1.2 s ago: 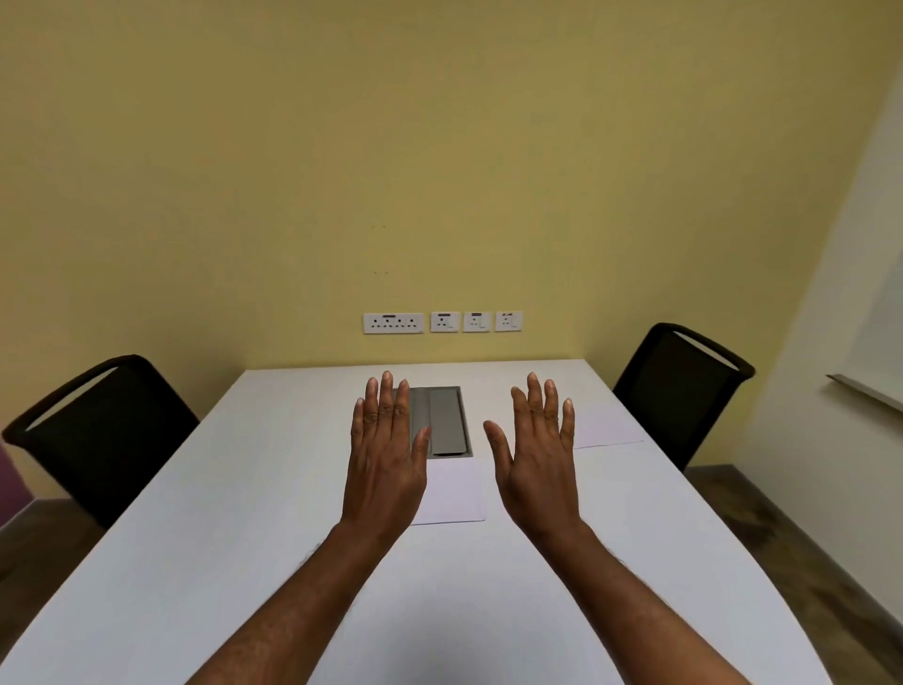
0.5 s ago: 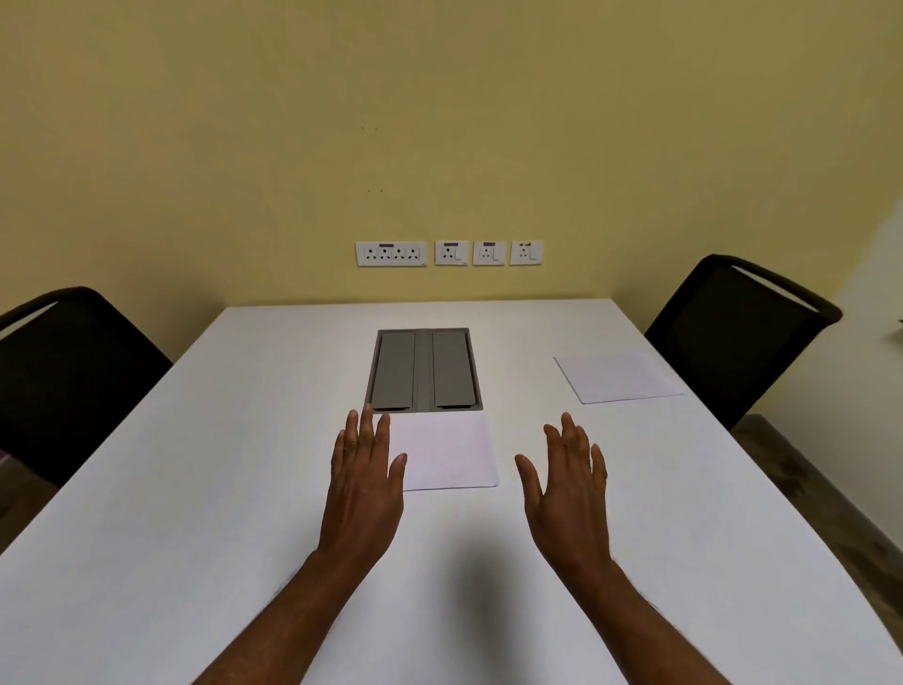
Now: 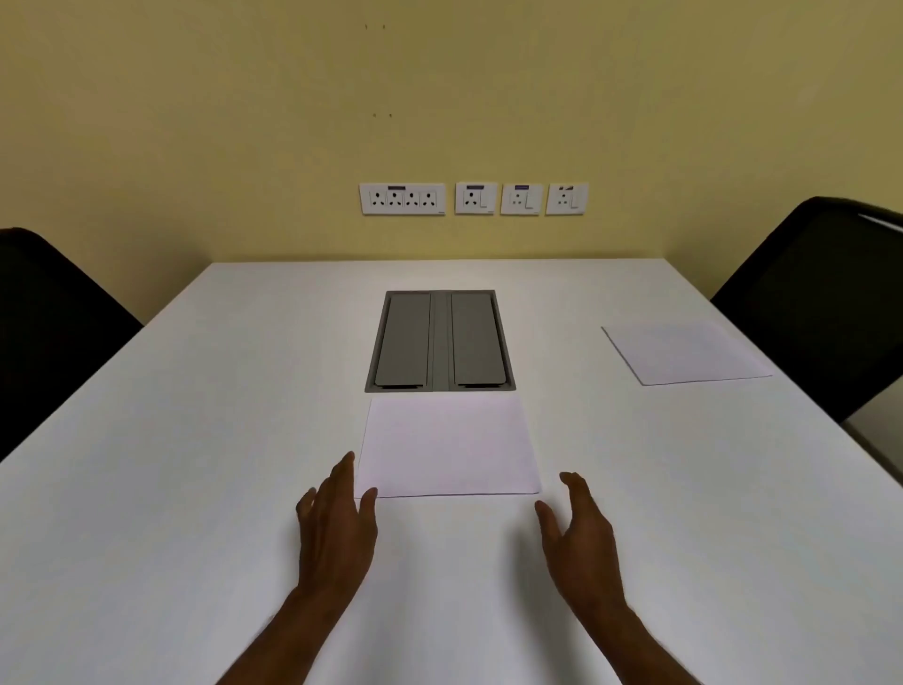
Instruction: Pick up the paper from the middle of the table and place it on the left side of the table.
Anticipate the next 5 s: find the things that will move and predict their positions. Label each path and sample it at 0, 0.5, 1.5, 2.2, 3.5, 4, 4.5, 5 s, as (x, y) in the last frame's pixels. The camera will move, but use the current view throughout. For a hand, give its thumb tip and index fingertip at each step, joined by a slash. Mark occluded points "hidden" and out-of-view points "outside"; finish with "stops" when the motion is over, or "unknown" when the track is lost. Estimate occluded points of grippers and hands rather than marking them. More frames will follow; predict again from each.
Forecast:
white sheet of paper: (446, 442) (446, 442) (447, 447) outside hidden hidden hidden hidden
left hand: (369, 494)/(348, 460) (375, 482)/(345, 469) (338, 517)/(344, 502) unknown
right hand: (544, 506)/(563, 478) (532, 486)/(545, 476) (545, 506)/(538, 500) outside unknown

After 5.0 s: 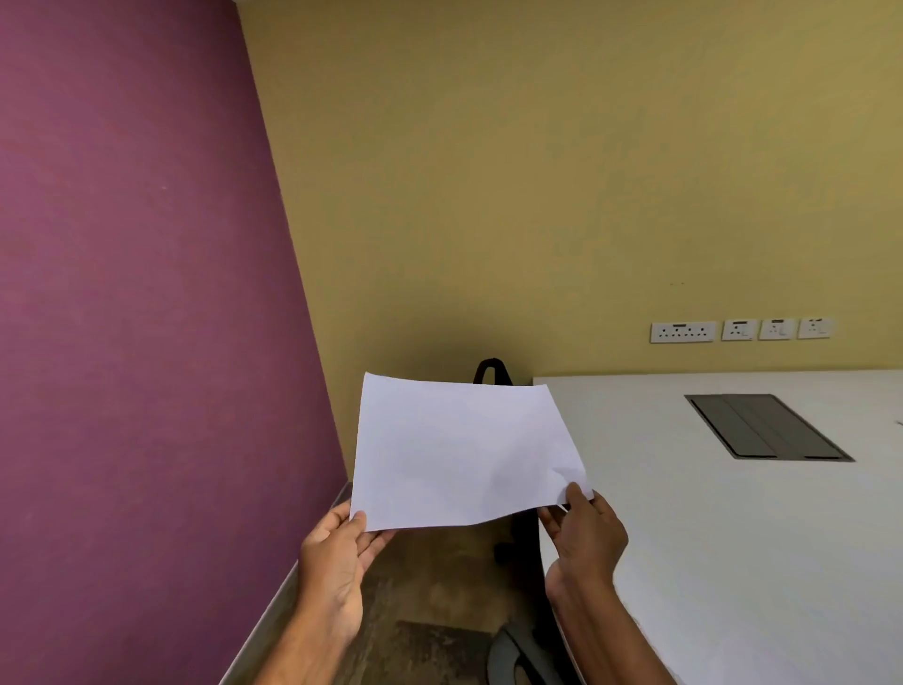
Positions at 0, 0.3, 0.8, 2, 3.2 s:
white sheet of paper: (463, 451) (464, 410) (475, 375) (588, 406) (587, 441)
left hand: (360, 518)/(367, 503) (383, 459)/(386, 447) (410, 401)/(412, 393) (542, 424)/(547, 419) (554, 458)/(547, 452)
right hand: (571, 488)/(568, 486) (534, 455)/(541, 455) (525, 417)/(526, 411) (631, 425)/(627, 431) (626, 460)/(640, 451)

